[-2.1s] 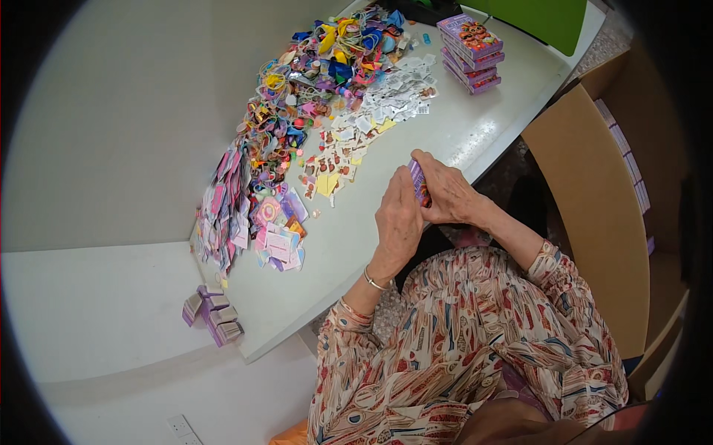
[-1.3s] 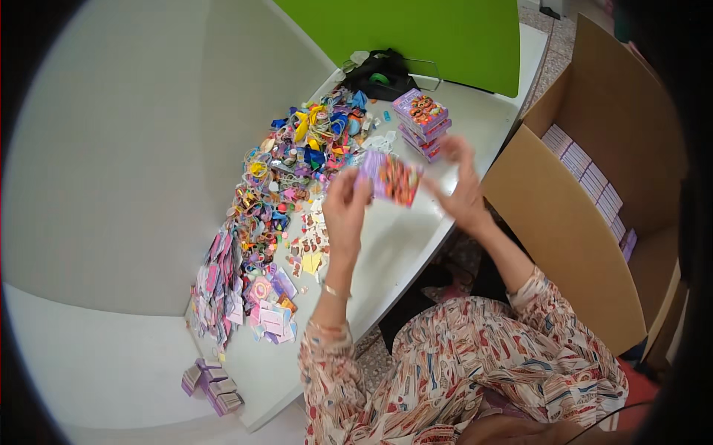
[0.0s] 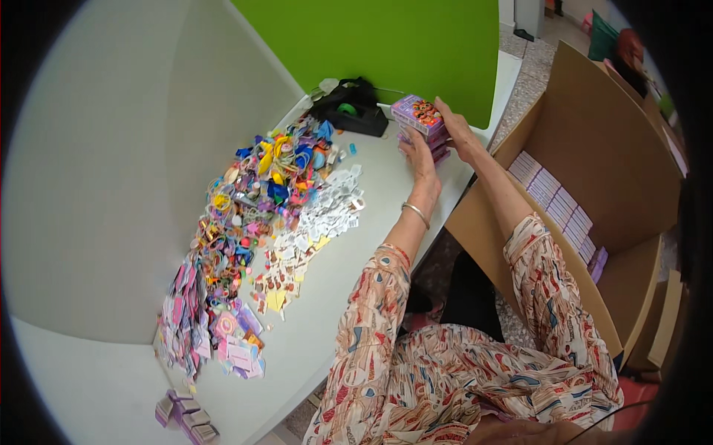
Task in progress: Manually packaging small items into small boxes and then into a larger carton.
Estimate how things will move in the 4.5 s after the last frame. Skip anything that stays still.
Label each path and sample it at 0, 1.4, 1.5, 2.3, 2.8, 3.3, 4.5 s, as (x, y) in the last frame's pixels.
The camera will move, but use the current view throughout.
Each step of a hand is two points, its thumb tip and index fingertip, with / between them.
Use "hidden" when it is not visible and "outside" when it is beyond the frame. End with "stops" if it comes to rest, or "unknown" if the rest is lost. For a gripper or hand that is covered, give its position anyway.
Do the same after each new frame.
closed purple printed box: (418, 113) (437, 89) stops
stack of purple boxes: (426, 139) (440, 120) (437, 120) (439, 118) (438, 116) (437, 124) (437, 124)
left hand: (407, 125)/(404, 132) (387, 86)/(419, 103) (385, 87)/(416, 104) (399, 91)/(423, 99) (434, 115)/(423, 114) (431, 132)/(408, 128) (195, 423)/(182, 436)
right hand: (437, 97)/(426, 115) (487, 89)/(451, 102) (484, 92)/(450, 106) (478, 94)/(432, 100) (476, 92)/(435, 99) (477, 90)/(453, 99) (354, 300)/(344, 282)

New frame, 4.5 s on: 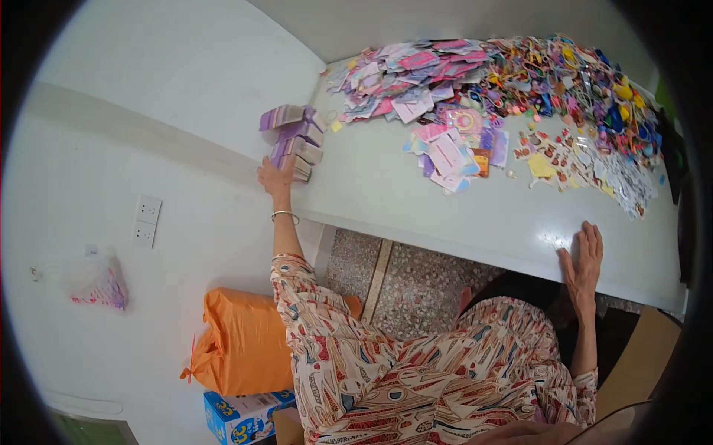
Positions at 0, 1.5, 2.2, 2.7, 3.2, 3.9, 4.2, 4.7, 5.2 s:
bundle of flat purple box blanks: (284, 118) (573, 223) (598, 218) (611, 227) (621, 222) (606, 225) (616, 223) (614, 233) (571, 197)
thin rubber band: hidden hidden (585, 205) (600, 214) (602, 202) (591, 211) (582, 218) (567, 228) (553, 238)
left hand: (292, 157)/(262, 156) (585, 192)/(576, 178) (580, 209)/(581, 203) (597, 220)/(602, 220) (617, 173)/(616, 170) (631, 181)/(618, 140) (613, 283)/(638, 257) (589, 227)/(584, 199) (580, 189)/(576, 174)
right hand: (568, 250)/(581, 231) (577, 254)/(581, 231) (576, 238)/(607, 237) (597, 246)/(619, 230) (596, 249)/(626, 232) (596, 256)/(612, 226) (599, 252)/(618, 232) (609, 252)/(610, 228) (550, 274)/(592, 249)

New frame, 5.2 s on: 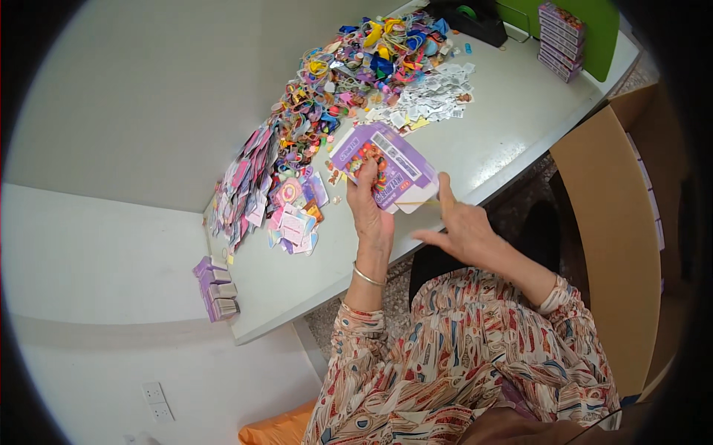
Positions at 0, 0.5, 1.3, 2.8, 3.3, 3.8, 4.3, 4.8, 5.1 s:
bundle of flat purple box blanks: (383, 168) (378, 185) (371, 192) (334, 221) (339, 217) (334, 196) (332, 214) stops
thin rubber band: (414, 204) (422, 229) (431, 264) stops
left hand: (371, 160)/(367, 151) (363, 176)/(361, 169) (354, 196)/(351, 181) (347, 230)/(307, 214) (340, 241)/(322, 193) (323, 242)/(293, 233) (328, 219)/(332, 212) (325, 209)/(315, 202) (322, 201)/(307, 193)
right hand: (423, 234)/(444, 179) (406, 269)/(405, 259) (390, 214)/(388, 187) (356, 228)/(357, 208) (360, 223)/(330, 170) (357, 212)/(357, 182) (367, 239)/(351, 217) (362, 244)/(361, 214) (351, 239)/(358, 207)

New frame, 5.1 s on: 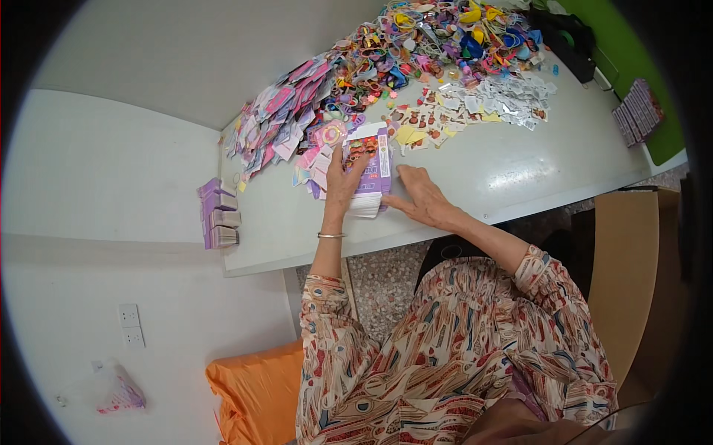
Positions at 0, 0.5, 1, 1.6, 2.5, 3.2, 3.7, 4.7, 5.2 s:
bundle of flat purple box blanks: (367, 169) (346, 159) (373, 170) stops
purple printed box with flaps: hidden hidden (403, 163) (403, 159) (436, 158) (466, 172) (475, 198) (483, 206) (483, 210)
left hand: (365, 156)/(348, 142) (347, 155)/(323, 136) (391, 170)/(354, 148) (408, 169)/(383, 157) (424, 177)/(419, 170) (456, 183)/(436, 147) (451, 201)/(455, 176) (464, 184)/(467, 172) (462, 186)/(464, 174)
right hand: (386, 204)/(399, 174) (363, 194)/(369, 166) (412, 184)/(423, 160) (416, 202)/(423, 176) (430, 166)/(435, 153) (454, 197)/(479, 167) (470, 224)/(483, 190) (475, 224)/(480, 197) (474, 232)/(482, 202)

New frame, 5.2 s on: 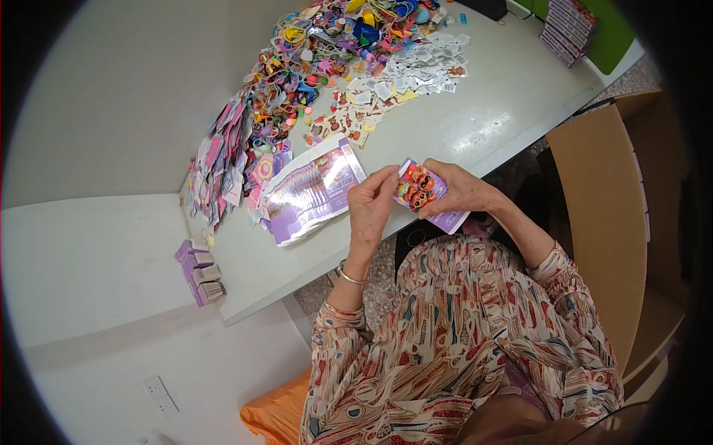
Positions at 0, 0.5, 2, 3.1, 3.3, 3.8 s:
purple printed box with flaps: (427, 192) (430, 194) (426, 139) (433, 134) (423, 136) (410, 141)
left hand: (396, 176)/(396, 164) (398, 178)/(397, 162) (379, 119)/(381, 115) (373, 89)/(372, 90) (396, 127)/(395, 114) (270, 158)/(260, 154)
right hand: (424, 217)/(424, 184) (423, 206)/(420, 176) (432, 164)/(441, 122) (440, 161)/(452, 122) (431, 164)/(441, 124) (413, 167)/(421, 123)

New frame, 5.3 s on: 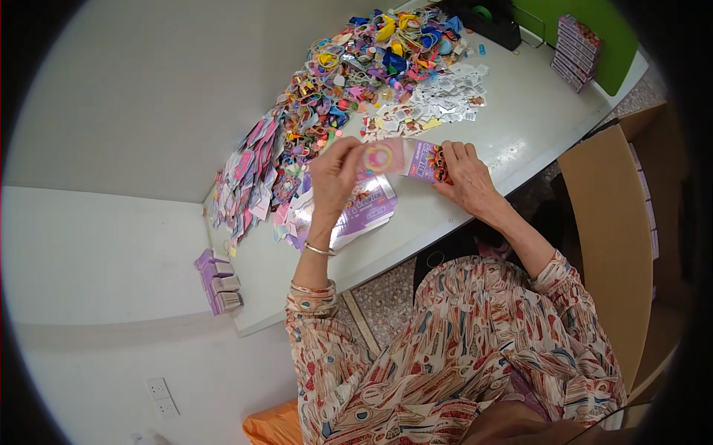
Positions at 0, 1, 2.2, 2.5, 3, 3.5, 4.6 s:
purple printed box with flaps: (431, 162) (424, 169) (423, 170) (418, 168) (426, 169) stops
hair tie with charm: hidden hidden (294, 146) (360, 148) (402, 148) hidden hidden
left hand: (357, 148)/(357, 144) (303, 147)/(292, 144) (288, 142)/(291, 137) (351, 142)/(357, 137) (401, 151)/(397, 141) (408, 158)/(405, 154) (416, 170)/(403, 147)
right hand: (442, 186)/(445, 146) (435, 194)/(441, 154) (431, 194)/(439, 158) (427, 193)/(435, 157) (432, 194)/(444, 160) (433, 190)/(447, 160) (418, 190)/(424, 145)

